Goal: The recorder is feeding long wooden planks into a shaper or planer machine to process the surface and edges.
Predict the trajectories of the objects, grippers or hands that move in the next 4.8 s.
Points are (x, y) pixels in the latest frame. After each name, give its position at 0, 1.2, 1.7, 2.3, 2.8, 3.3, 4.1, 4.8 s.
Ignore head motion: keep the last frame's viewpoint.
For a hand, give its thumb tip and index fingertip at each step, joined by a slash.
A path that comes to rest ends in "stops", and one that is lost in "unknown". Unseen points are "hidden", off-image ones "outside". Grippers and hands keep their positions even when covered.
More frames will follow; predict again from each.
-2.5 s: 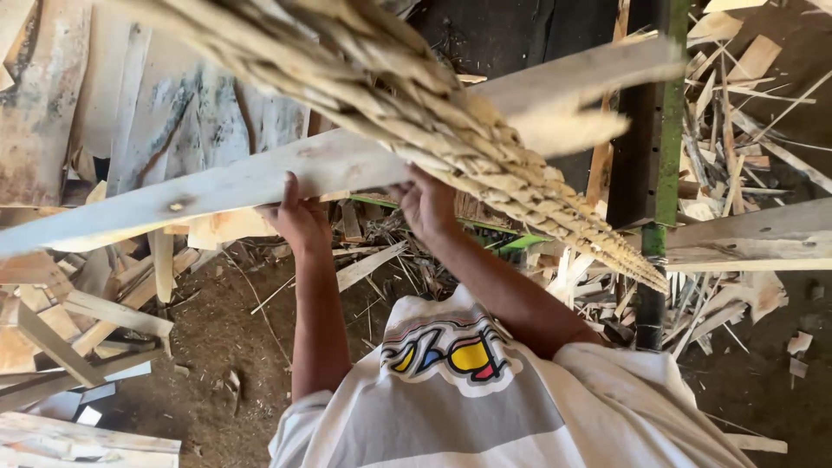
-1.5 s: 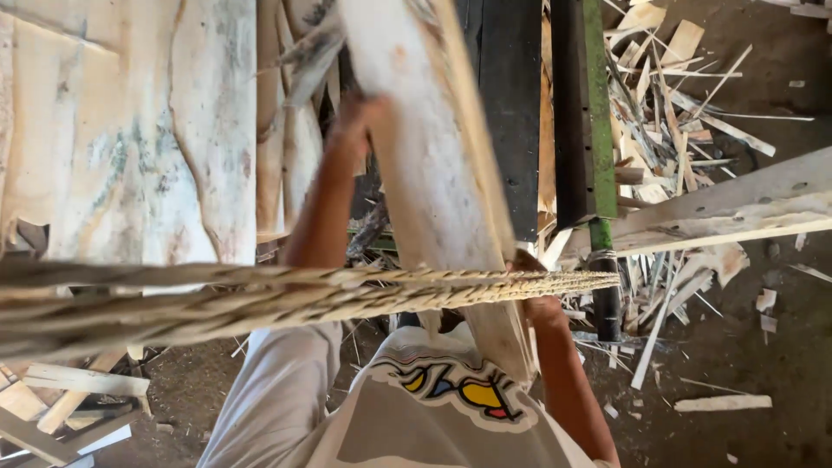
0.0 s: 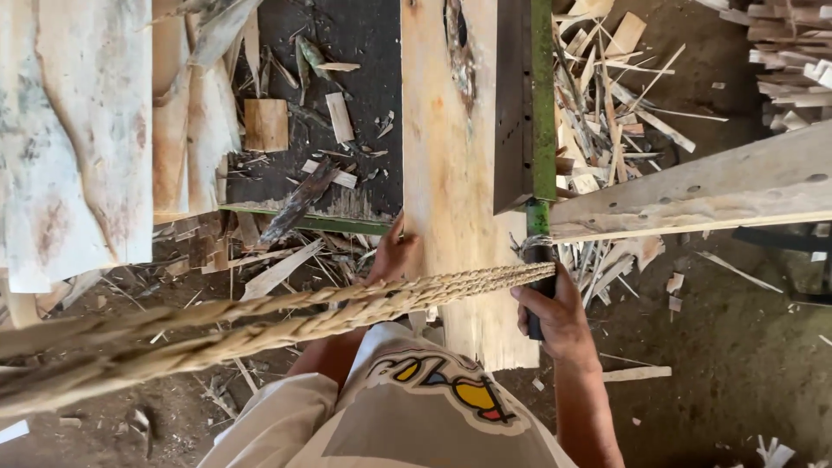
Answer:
wide wood veneer sheet with dark bark patch: (452, 130) (437, 137) (410, 155) (414, 162) (429, 214) (435, 220) (455, 208) (455, 208)
narrow pale veneer strip with brown knot: hidden hidden hidden hidden hidden hidden (412, 154) (387, 141)
green cutter blade lever with black handle: (539, 110) (498, 126) (478, 138) (477, 146) (480, 159) (479, 151) (507, 152) (506, 164)
left hand: (417, 233)/(405, 205) (435, 204)/(424, 180) (430, 201)/(419, 176) (428, 201)/(417, 162) (428, 202)/(424, 163) (427, 200)/(422, 160) (399, 197)/(401, 190) (385, 139)/(377, 127)
right hand: (514, 288)/(523, 264) (475, 289)/(486, 270) (466, 287)/(478, 267) (457, 278)/(471, 263) (465, 292)/(484, 266) (459, 274)/(473, 258) (505, 269)/(501, 248) (490, 243)/(483, 234)

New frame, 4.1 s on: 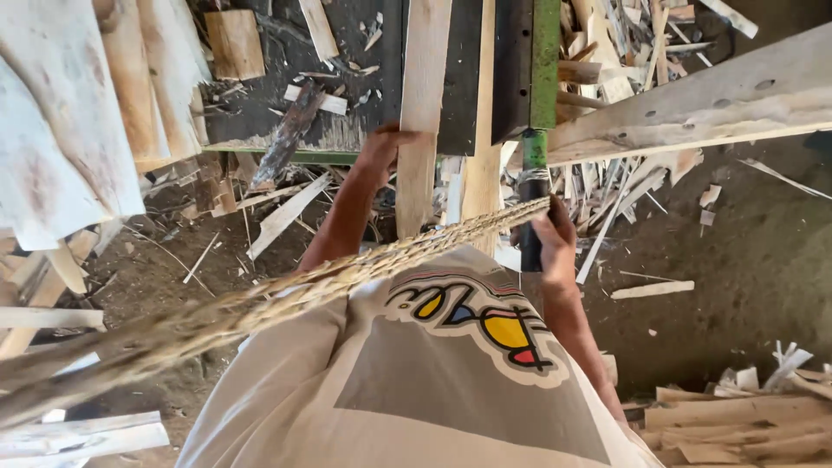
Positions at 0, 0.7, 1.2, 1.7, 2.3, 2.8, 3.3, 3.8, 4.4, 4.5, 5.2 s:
wide wood veneer sheet with dark bark patch: (484, 156) (484, 156) (484, 156) (484, 156) (484, 156) (485, 103) (535, 115) (582, 125) (690, 87) (715, 59) outside
narrow pale veneer strip with brown knot: (424, 85) (401, 78) (229, 84) (254, 77) (182, 88) (83, 123) (40, 91) stops
green cutter blade lever with black handle: (543, 72) (545, 89) (530, 91) (500, 87) (489, 71) (552, 59) stops
left hand: (414, 136)/(416, 128) (391, 67)/(380, 53) (365, 83)/(352, 83) (386, 78)/(379, 78) (261, 103)/(246, 93) (304, 169)/(293, 160) (385, 157)/(376, 133) (444, 217)/(445, 214) (630, 107)/(589, 77) (613, 89)/(600, 47) outside
right hand: (539, 216)/(534, 190) (520, 182)/(511, 171) (507, 223)/(526, 185) (492, 220)/(510, 195) (530, 214)/(509, 198) (457, 237)/(469, 230) (522, 235)/(512, 226) (510, 250)/(505, 240) (540, 250)/(546, 244) (555, 244)/(561, 226) (631, 219)/(646, 198)

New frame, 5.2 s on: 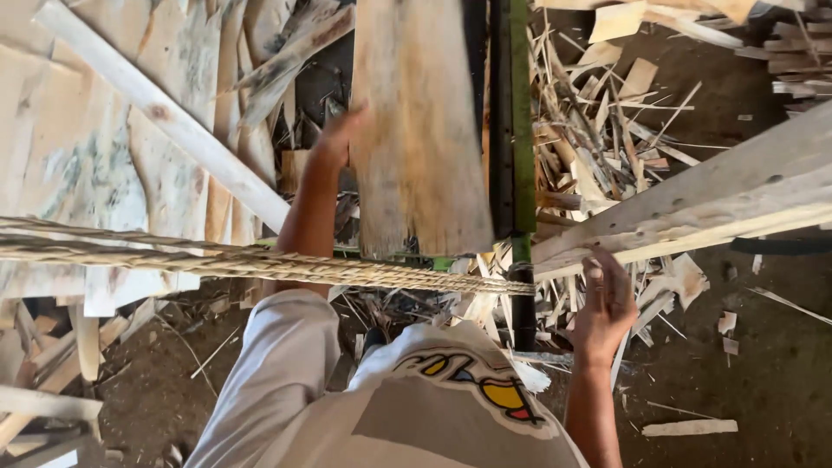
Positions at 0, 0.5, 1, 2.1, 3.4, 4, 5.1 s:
wide wood veneer sheet with dark bark patch: (416, 117) (383, 150) (383, 171) (398, 185) (409, 178) (420, 184) (430, 150)
green cutter blade lever with black handle: (520, 130) (520, 130) (520, 130) (520, 130) (520, 130) (520, 130) (494, 147)
left hand: (366, 108)/(372, 117) (367, 245)/(365, 245) (372, 270)/(371, 264) (413, 256)/(412, 241) (436, 231)/(430, 229) (397, 292)/(398, 287) (424, 193)/(421, 176)
right hand: (588, 274)/(596, 255) (474, 284)/(468, 279) (445, 288)/(444, 283) (426, 293)/(427, 274) (419, 325)/(425, 298) (477, 307)/(476, 297) (493, 278)/(502, 264)

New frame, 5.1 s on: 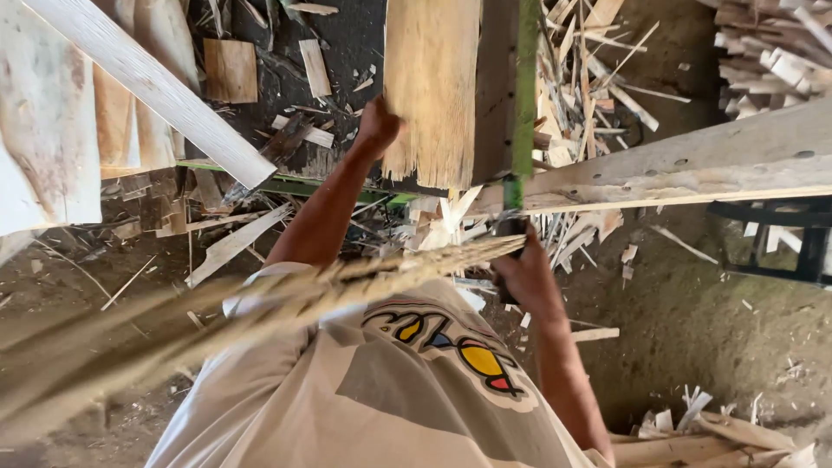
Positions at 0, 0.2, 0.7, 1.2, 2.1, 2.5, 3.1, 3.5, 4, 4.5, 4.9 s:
wide wood veneer sheet with dark bark patch: (432, 78) (428, 82) (406, 88) (404, 103) (405, 100) (397, 103) (414, 120) (416, 119) (416, 114) (415, 147) (399, 116)
green cutter blade lever with black handle: (524, 94) (519, 92) (518, 109) (545, 142) (590, 178) stops
left hand: (403, 122)/(400, 99) (403, 118)/(400, 94) (388, 148)/(378, 133) (367, 199)/(371, 197) (451, 138)/(428, 118) (420, 139)/(423, 117) (384, 203)/(378, 193) (382, 216)/(377, 201) (376, 207)/(372, 199) (384, 202)/(348, 168) (435, 183)/(420, 141)
right hand: (488, 246)/(498, 230) (493, 252)/(501, 229) (474, 252)/(485, 235) (489, 254)/(494, 237) (420, 253)/(427, 225) (406, 262)/(417, 228) (451, 254)/(447, 245) (444, 253)/(442, 241) (444, 253)/(441, 240) (440, 248)/(441, 237) (401, 255)/(412, 252)

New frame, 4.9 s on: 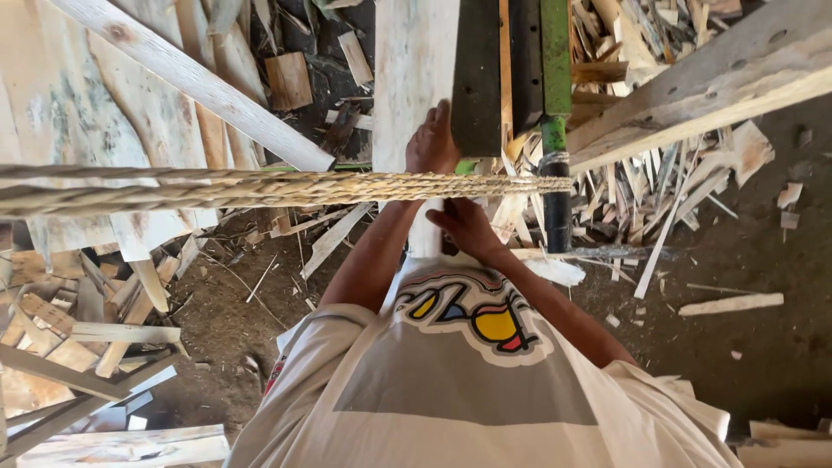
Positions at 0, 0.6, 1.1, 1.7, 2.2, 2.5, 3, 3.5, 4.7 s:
wide wood veneer sheet with dark bark patch: (413, 78) (361, 68) (308, 151) (175, 242) (99, 215) (250, 130) (455, 58) (503, 69) (507, 85)
green cutter blade lever with black handle: (555, 62) (555, 62) (555, 62) (555, 62) (555, 62) (555, 62) (555, 62) (555, 62) outside
left hand: (462, 140)/(441, 101) (310, 249)/(321, 215) (256, 327)/(265, 298) (211, 255)/(232, 256) outside (63, 77)/(75, 62) (418, 110)/(415, 104) (474, 190)/(461, 165) (494, 155)/(482, 131)
right hand: (432, 215)/(445, 211) (403, 140)/(421, 85) (363, 99)/(351, 110) (256, 246)/(245, 234) (358, 152)/(360, 125) (437, 170)/(446, 162) (547, 180)/(549, 177) (547, 180)/(549, 177) (546, 204)/(560, 174)

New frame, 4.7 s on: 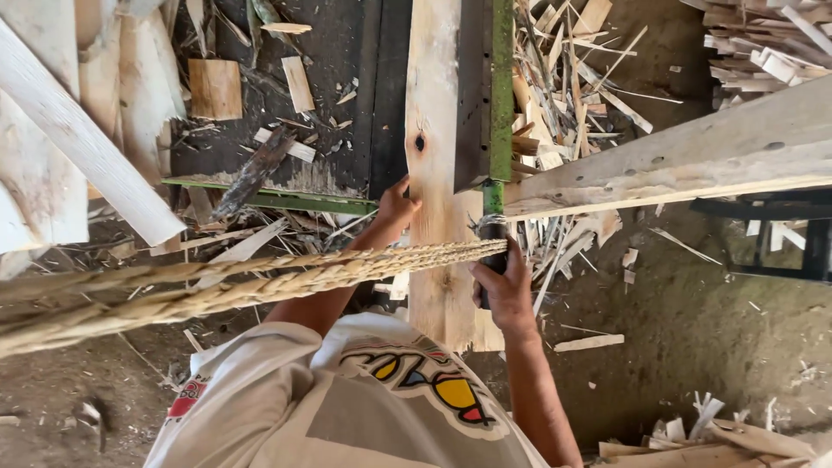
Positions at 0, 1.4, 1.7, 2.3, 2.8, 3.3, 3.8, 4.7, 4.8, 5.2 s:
wide wood veneer sheet with dark bark patch: (435, 137) (422, 162) (412, 160) (415, 173) (426, 216) (439, 206) (464, 218) (566, 106) (560, 84) (344, 32)
narrow veneer strip with black knot: hidden hidden hidden hidden hidden (412, 145) (380, 150) (366, 106) (358, 104) (350, 128)
green cutter blade lever with black handle: (499, 97) (414, 111) (394, 108) (396, 117) (416, 113) (524, 122) stops
left hand: (419, 199)/(409, 175) (414, 191)/(399, 163) (410, 188)/(395, 163) (399, 192)/(395, 152) (401, 192)/(395, 150) (408, 190)/(390, 166) (378, 162)/(373, 157) (356, 168)/(352, 162) stops
right hand: (471, 263)/(484, 235) (433, 259)/(452, 233) (433, 259)/(450, 234) (432, 258)/(448, 239) (431, 259)/(444, 246) (486, 255)/(484, 251) (489, 274)/(497, 278) (588, 203)/(600, 218) (592, 174)/(605, 190) (388, 30)/(398, 6)

